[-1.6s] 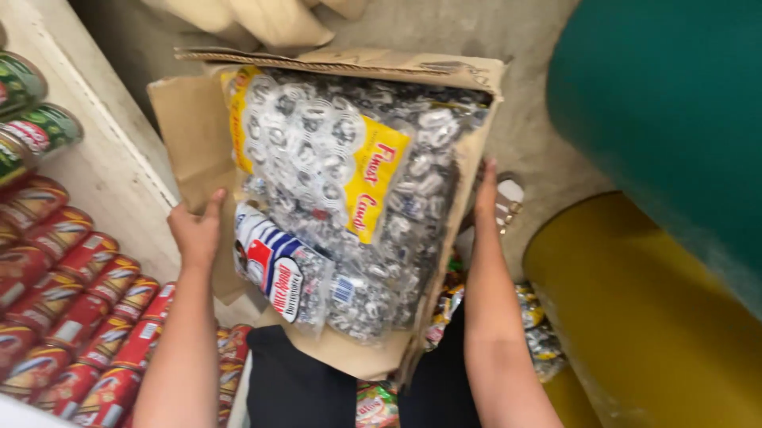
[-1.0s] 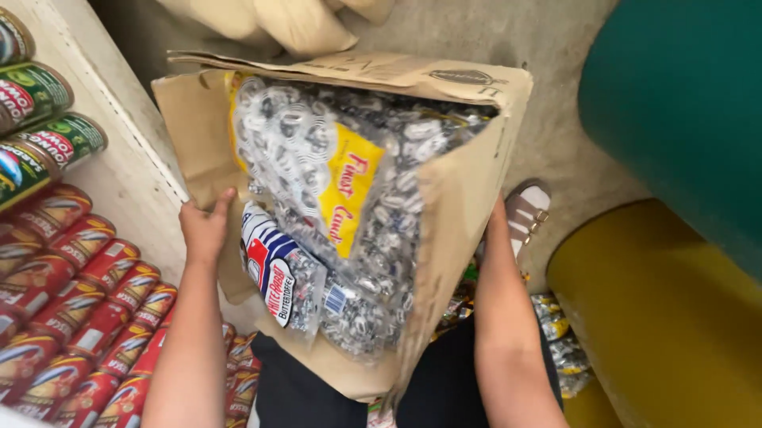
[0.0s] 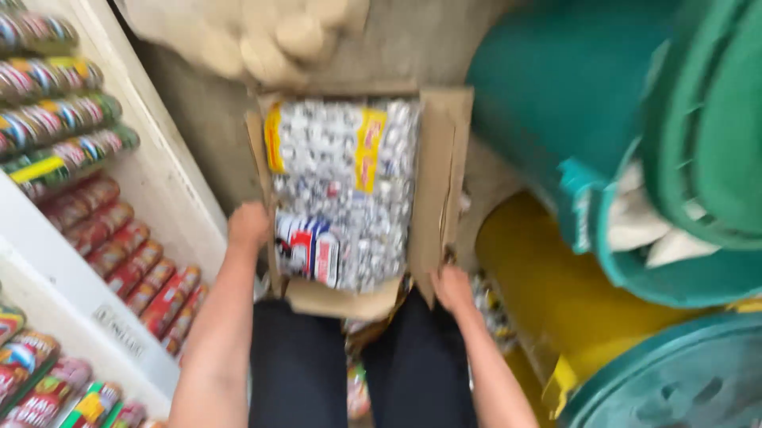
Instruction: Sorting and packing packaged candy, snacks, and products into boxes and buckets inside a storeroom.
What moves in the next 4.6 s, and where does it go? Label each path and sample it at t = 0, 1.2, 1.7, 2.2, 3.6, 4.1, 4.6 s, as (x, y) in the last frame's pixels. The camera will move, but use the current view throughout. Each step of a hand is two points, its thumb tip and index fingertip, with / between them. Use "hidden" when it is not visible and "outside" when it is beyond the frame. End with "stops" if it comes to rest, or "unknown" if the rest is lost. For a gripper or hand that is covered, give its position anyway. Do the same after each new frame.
cardboard box: (357, 202) (376, 182) (376, 182) (376, 182) (376, 182) (376, 182) (385, 180)
White Rabbit candy bag: (316, 250) (357, 241) (357, 241) (357, 241) (357, 241) (357, 241) (370, 230)
yellow-edged Finest Candies bag: (327, 143) (338, 155) (338, 155) (338, 155) (338, 155) (338, 155) (348, 141)
left hand: (273, 207)/(261, 216) (172, 227)/(183, 213) (108, 93)/outside (74, 177)/(67, 84) outside/(94, 354) (339, 288)/(377, 219) (503, 225)/(556, 203)
right hand: (430, 269)/(436, 277) (436, 415)/(436, 408) outside outside outside outside (312, 206)/(306, 202)

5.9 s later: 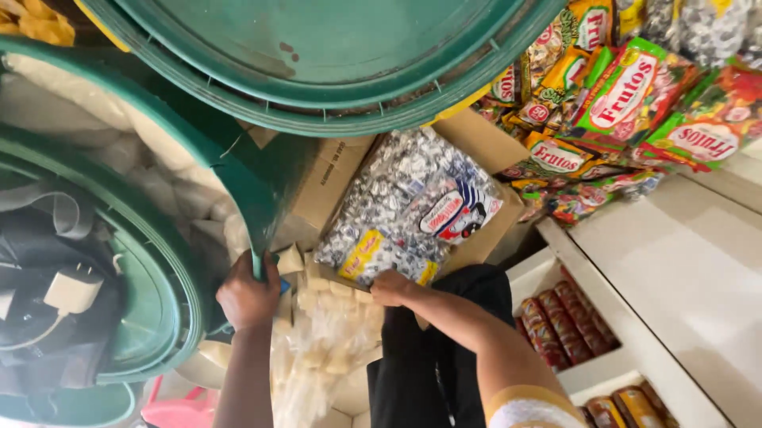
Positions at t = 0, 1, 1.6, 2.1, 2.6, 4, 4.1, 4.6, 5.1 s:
cardboard box: (405, 202) (451, 211) (457, 224) (474, 214) (616, 290) outside outside hidden hidden
White Rabbit candy bag: (452, 204) hidden (514, 125) (517, 121) hidden hidden hidden hidden hidden
yellow-edged Finest Candies bag: (383, 259) (486, 163) (473, 147) (484, 140) hidden hidden hidden hidden hidden
left hand: (267, 252)/(258, 254) (370, 292)/(352, 285) (339, 242)/(373, 211) (356, 221)/(357, 225) (455, 343)/(452, 329) outside outside outside (171, 384)/(83, 316)
right hand: (380, 297)/(386, 295) (529, 276)/(552, 276) (548, 293)/(560, 282) (578, 277)/(578, 268) outside outside unknown

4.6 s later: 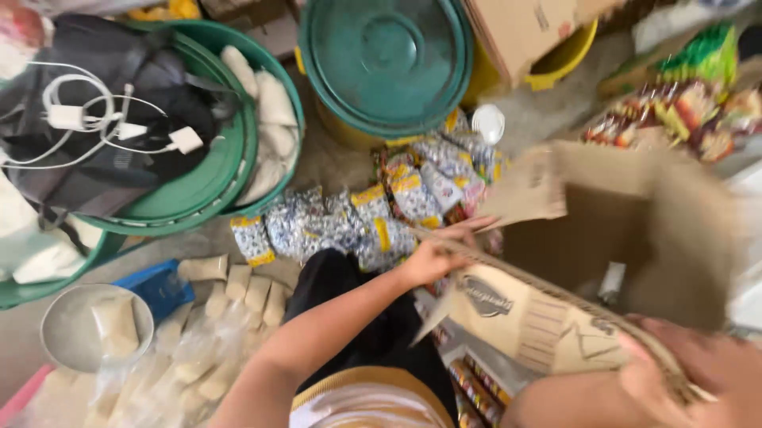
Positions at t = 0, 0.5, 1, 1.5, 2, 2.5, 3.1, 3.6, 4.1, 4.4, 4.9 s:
cardboard box: (583, 267) (335, 151) stops
yellow-edged caramel candy bag: hidden hidden (390, 246) (390, 246) (381, 258) (430, 186) hidden hidden hidden hidden hidden
bunch of silver candy bags: hidden hidden hidden hidden hidden hidden (357, 245) (392, 205) (370, 165) stops
clear bag of silver candies: hidden hidden hidden hidden (304, 214) (304, 214) (304, 214) (304, 214) (304, 214) (326, 218) (393, 183)
silver candy bag with yellow trim: hidden hidden hidden hidden hidden hidden hidden hidden (346, 257) (353, 251) (453, 189)
left hand: (469, 266)/(474, 255) (333, 132)/(292, 115) (336, 223)/(306, 197) (381, 245)/(361, 220) (368, 255)/(357, 252) (396, 200)/(388, 193) (356, 237)/(333, 220) (397, 212)/(388, 194) (334, 250)/(338, 227) (337, 246)/(337, 239) (407, 194)/(406, 186)
right hand: (625, 331)/(640, 316) (424, 171)/(445, 146) (403, 305)/(407, 299) (409, 265)/(416, 271) (396, 264)/(400, 263) (444, 208)/(452, 204) (358, 246)/(376, 253) (406, 226)/(413, 223) (347, 264)/(368, 259) (358, 256)/(362, 260) (433, 201)/(437, 206)

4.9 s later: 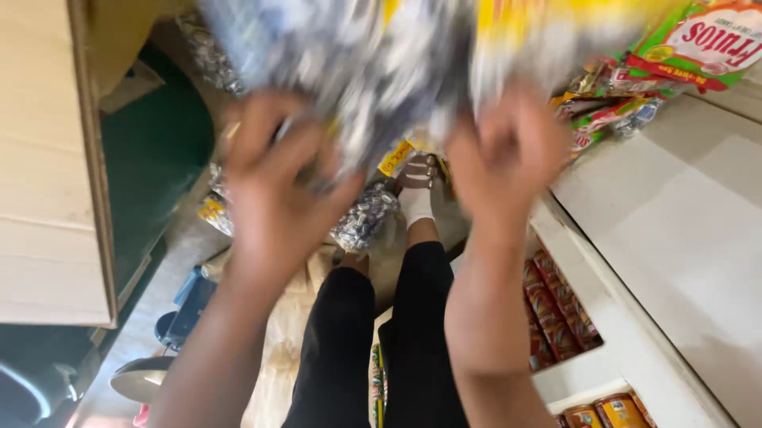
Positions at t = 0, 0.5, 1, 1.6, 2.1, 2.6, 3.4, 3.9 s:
clear bag of silver candies: (333, 65) (284, 51) (284, 51) hidden hidden hidden hidden hidden
clear bag of silver candies: (249, 186) (249, 186) (251, 188) (302, 97) outside outside outside hidden
yellow-edged caramel candy bag: (312, 141) (312, 141) (314, 148) (422, 134) outside outside outside (389, 28)
silver candy bag with yellow trim: hidden hidden hidden hidden (307, 179) (330, 160) (276, 204) (347, 185)
left hand: (345, 174)/(313, 173) (270, 217)/(239, 231) (255, 213)/(245, 210) (265, 157)/(244, 135) (284, 208)/(276, 157) (275, 160)/(279, 134) (263, 238)/(275, 221) (283, 176)/(257, 120)
right hand: (459, 120)/(481, 142) (330, 205)/(369, 190) (339, 196)/(359, 196) (442, 207)/(502, 144) (382, 18)/outside outside (432, 21)/outside (342, 98)/(310, 55)

